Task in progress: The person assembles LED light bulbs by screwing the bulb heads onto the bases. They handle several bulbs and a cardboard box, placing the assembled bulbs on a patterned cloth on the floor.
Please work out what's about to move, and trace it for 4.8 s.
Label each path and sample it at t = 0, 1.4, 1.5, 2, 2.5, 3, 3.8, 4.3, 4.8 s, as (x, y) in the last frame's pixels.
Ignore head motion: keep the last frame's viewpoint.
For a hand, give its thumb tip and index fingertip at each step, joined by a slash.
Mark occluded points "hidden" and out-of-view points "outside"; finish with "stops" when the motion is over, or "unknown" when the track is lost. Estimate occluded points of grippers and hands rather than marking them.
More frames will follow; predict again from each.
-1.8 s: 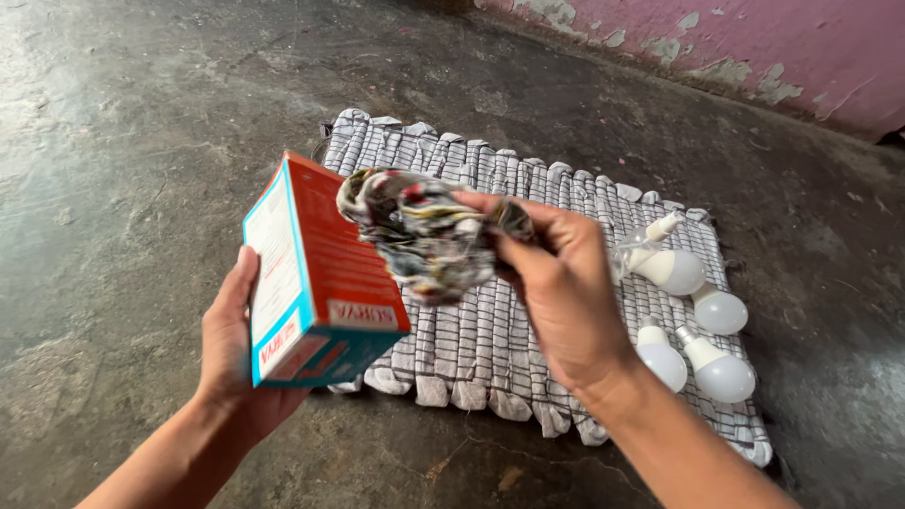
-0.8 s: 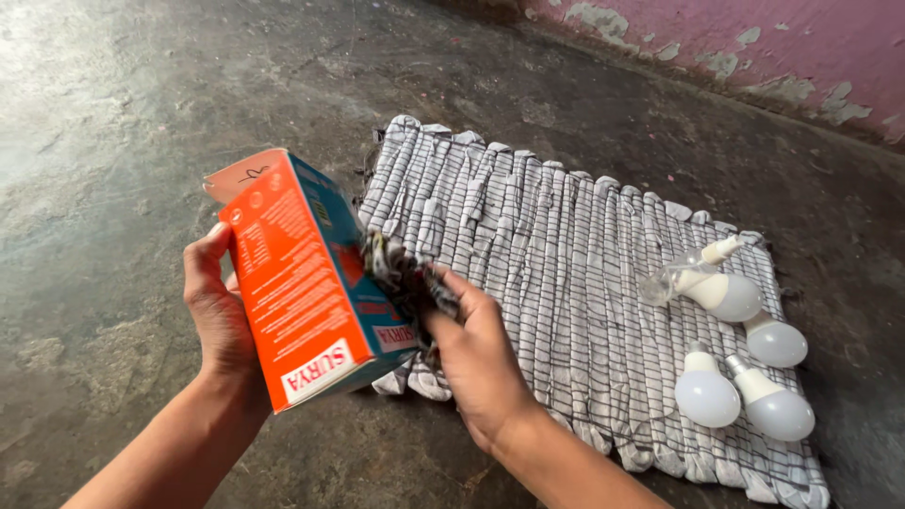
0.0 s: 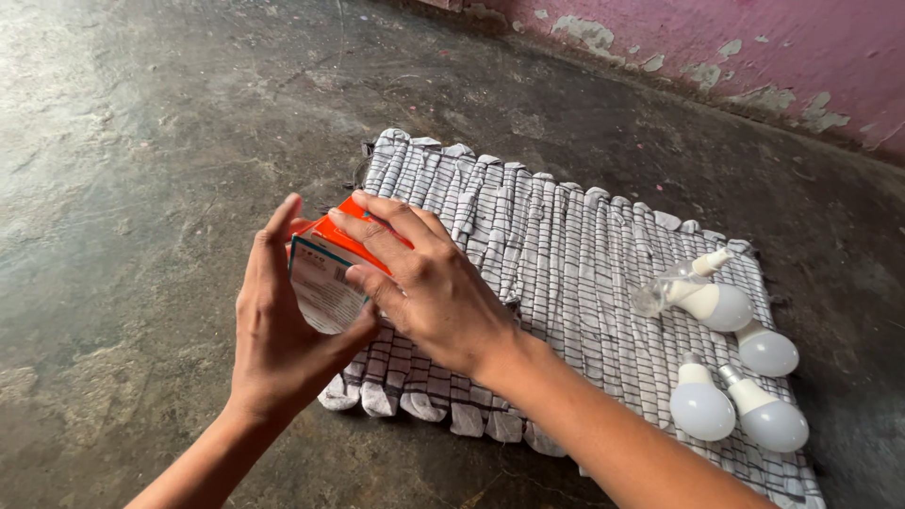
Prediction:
orange and blue cardboard bulb box: (337, 269) (231, 325) (224, 311) (237, 274) stops
white LED bulb: (701, 404) (701, 404) (701, 404) (701, 404) (701, 404) (701, 404) (708, 420) (684, 365) (565, 260)
white LED bulb: (768, 417) (768, 417) (768, 417) (768, 417) (768, 417) (768, 417) (724, 411) (808, 448) outside
left hand: (375, 302)/(289, 191) (284, 283)/(237, 229) (278, 266)/(216, 218) (404, 205)/(340, 94) (760, 307)/(747, 232) (759, 428)/(726, 365) (730, 464)/(708, 390) (706, 372)/(685, 327) (559, 307)/(572, 228)
right hand: (347, 277)/(333, 216) (348, 254)/(355, 219) (355, 268)/(355, 241) (471, 279)/(453, 232) (805, 339)/(783, 284) (820, 443)/(791, 381) (723, 462)/(704, 389) (791, 481)/(734, 418) outside/(747, 261)

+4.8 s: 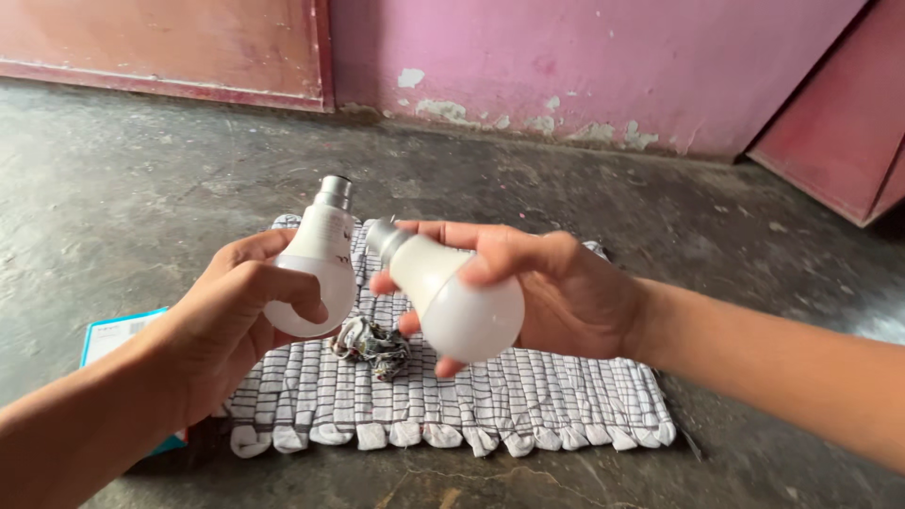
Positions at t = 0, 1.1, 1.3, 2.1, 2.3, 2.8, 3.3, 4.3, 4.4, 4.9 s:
white LED bulb: (314, 269) (235, 314) (291, 326) (300, 325) (302, 342) (315, 332) (332, 317) stops
white LED bulb: (455, 297) (396, 222) (410, 271) (396, 318) (397, 324) (418, 316) stops
white LED bulb: (606, 311) (606, 311) (606, 311) (606, 311) (606, 311) (606, 311) (606, 311) (589, 304) (592, 307) (584, 306)
left hand: (315, 299)/(340, 251) (231, 230)/(253, 262) (302, 261)/(308, 279) (326, 319)/(314, 298) (338, 311)/(317, 285) (439, 309)/(459, 255) (618, 344)/(626, 275) (564, 318)/(563, 257) (557, 325)/(550, 267) (538, 314)/(550, 269)
right hand: (464, 278)/(389, 237) (373, 155)/(344, 180) (384, 221)/(375, 245) (397, 330)/(382, 306) (399, 340)/(385, 309) (503, 354)/(473, 313) (692, 375)/(671, 347) (582, 321)/(582, 283) (581, 320)/(578, 276) (576, 321)/(586, 289)

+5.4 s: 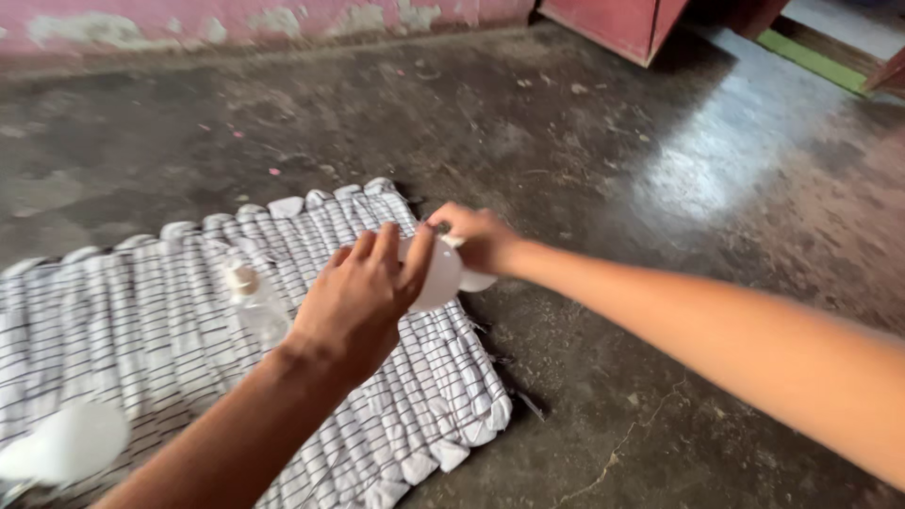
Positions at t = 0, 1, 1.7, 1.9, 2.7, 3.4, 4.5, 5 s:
crumpled patterned rag: (37, 508) (37, 508) (37, 508) (37, 508) (37, 508) outside (351, 356) (351, 356)
large white LED bulb: (424, 274) hidden outside outside outside outside (90, 409) (129, 455)
white LED bulb: (471, 271) outside outside outside outside outside outside (285, 503)

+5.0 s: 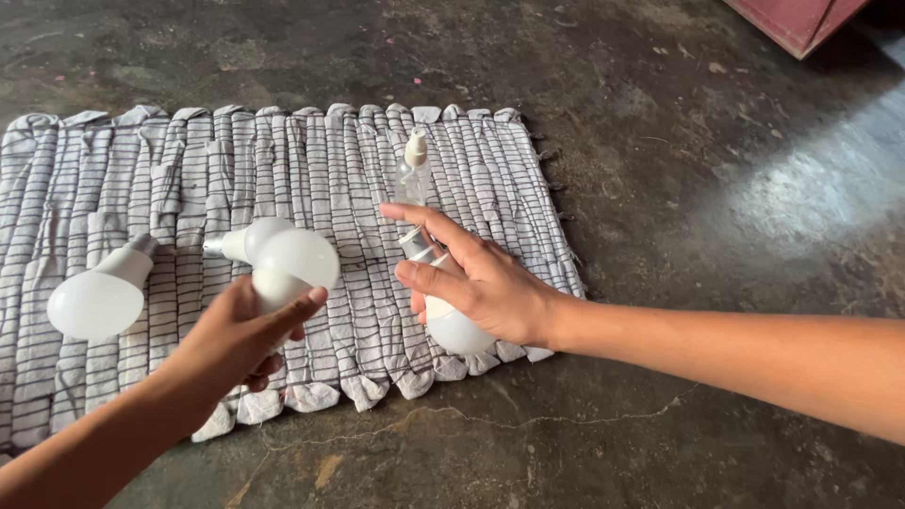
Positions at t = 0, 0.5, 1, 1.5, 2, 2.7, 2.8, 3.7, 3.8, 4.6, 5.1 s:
white LED bulb: (102, 294) (102, 294) (102, 294) (102, 294) (102, 294) (102, 294) (102, 294) (94, 278) (96, 269) (116, 184) (101, 194)
white LED bulb: (252, 242) (252, 242) (252, 242) (252, 242) (252, 242) (252, 242) (252, 242) (232, 239) (238, 232) (217, 159) (168, 168)
large white LED bulb: (293, 271) (365, 289) (341, 323) (226, 330) (253, 345) (304, 282) stops
white LED bulb: (452, 308) (453, 313) (449, 300) (384, 303) (363, 267) (387, 276) stops
left hand: (317, 298)/(287, 312) (365, 317)/(336, 276) (336, 326)/(314, 298) (178, 264)/(210, 293) (231, 279)/(227, 329) (227, 322)/(192, 335) (211, 315)/(179, 317) (175, 292)/(112, 293) (179, 294)/(115, 289) (181, 208)/(131, 193) (191, 221)/(106, 194)
right hand: (400, 269)/(387, 219) (403, 280)/(394, 259) (397, 272)/(387, 231) (341, 313)/(332, 252) (345, 296)/(345, 236) (392, 325)/(349, 245) (392, 332)/(346, 252) (224, 256)/(215, 216) (235, 250)/(226, 214) (228, 179)/(238, 147) (188, 171)/(220, 110)

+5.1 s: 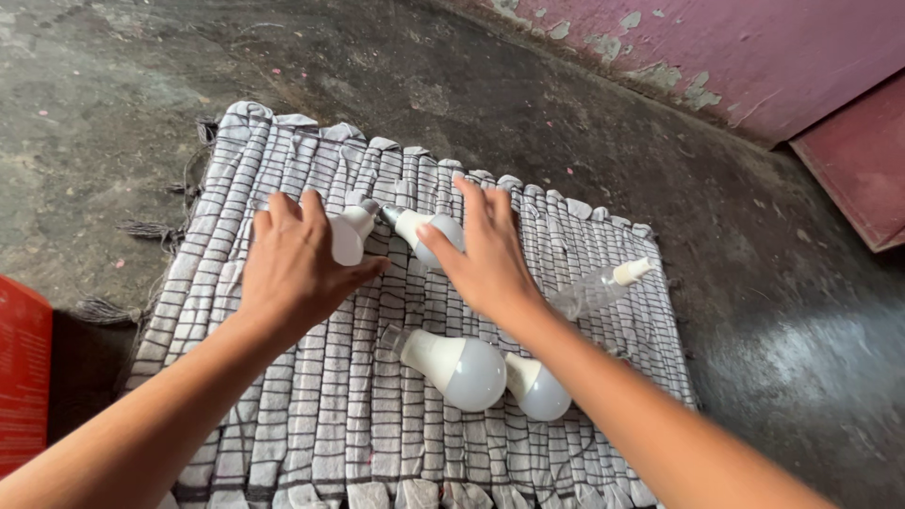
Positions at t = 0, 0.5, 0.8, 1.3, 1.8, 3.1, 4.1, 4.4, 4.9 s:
crumpled patterned rag: (622, 380) (622, 380) (622, 380) (622, 380) (622, 380) (622, 380) (622, 380) (622, 380) (592, 349)
white LED bulb: (430, 236) (454, 243) (454, 243) (454, 243) (454, 243) (424, 227) (448, 243) stops
large white LED bulb: (457, 368) (434, 352) (361, 345) (331, 334) (326, 323) (365, 367) stops
white LED bulb: (537, 387) (537, 387) (537, 387) (509, 361) (454, 324) (446, 327) stops
left hand: (384, 270)/(310, 215) (350, 318)/(329, 336) (402, 331)/(396, 344) (345, 373)/(313, 340) (346, 346)/(294, 353) (383, 231)/(294, 168) (381, 286)/(386, 184) (491, 330)/(512, 234) (557, 356)/(556, 280)
right hand: (419, 230)/(459, 176) (434, 394)/(447, 330) (371, 386)/(390, 329) (512, 393)/(501, 335) (453, 354)/(454, 298) (407, 260)/(433, 196) (565, 352)/(568, 302) (644, 399)/(654, 372) (596, 397)/(615, 344)

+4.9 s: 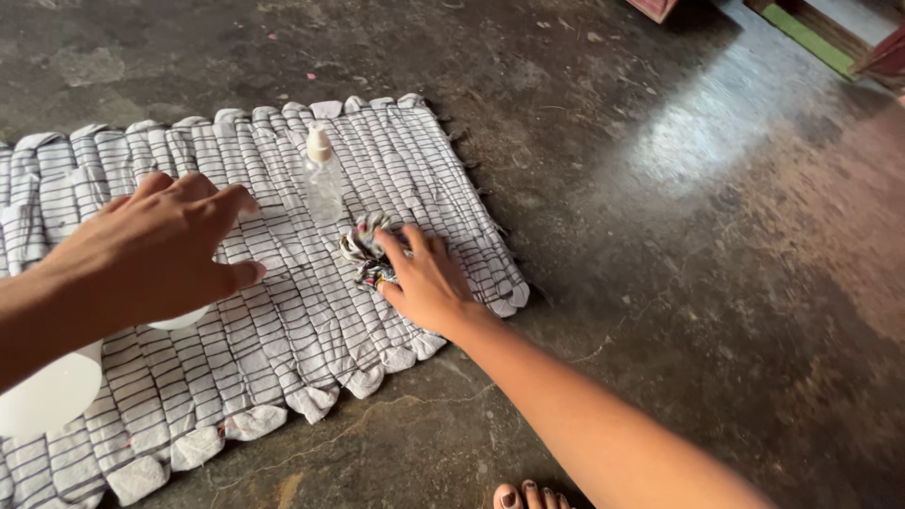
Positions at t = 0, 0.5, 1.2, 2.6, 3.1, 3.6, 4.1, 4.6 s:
crumpled patterned rag: (373, 250) (272, 291) (63, 254) (194, 314) (243, 314) stops
white LED bulb: hidden (8, 298) outside outside outside (11, 297) (10, 288) outside
white LED bulb: (185, 222) (185, 222) (185, 222) (185, 222) (185, 222) (168, 240) (123, 241) (130, 226)
large white LED bulb: (50, 389) (50, 389) (50, 389) (50, 389) (50, 389) (50, 389) (50, 389) (82, 337)
white LED bulb: (178, 317) (178, 317) (178, 317) (178, 317) (178, 317) (178, 317) (178, 317) (172, 294)
left hand: (260, 274)/(240, 206) outside (5, 346)/outside outside outside outside/(4, 284) (52, 277)/outside (128, 363)/(46, 327)
right hand: (384, 288)/(382, 235) (300, 257)/(277, 247) (78, 191)/(38, 197) (211, 250)/(197, 275) (151, 299)/(132, 256) (186, 257)/(125, 235) (142, 253)/(72, 214) (164, 327)/(141, 282)

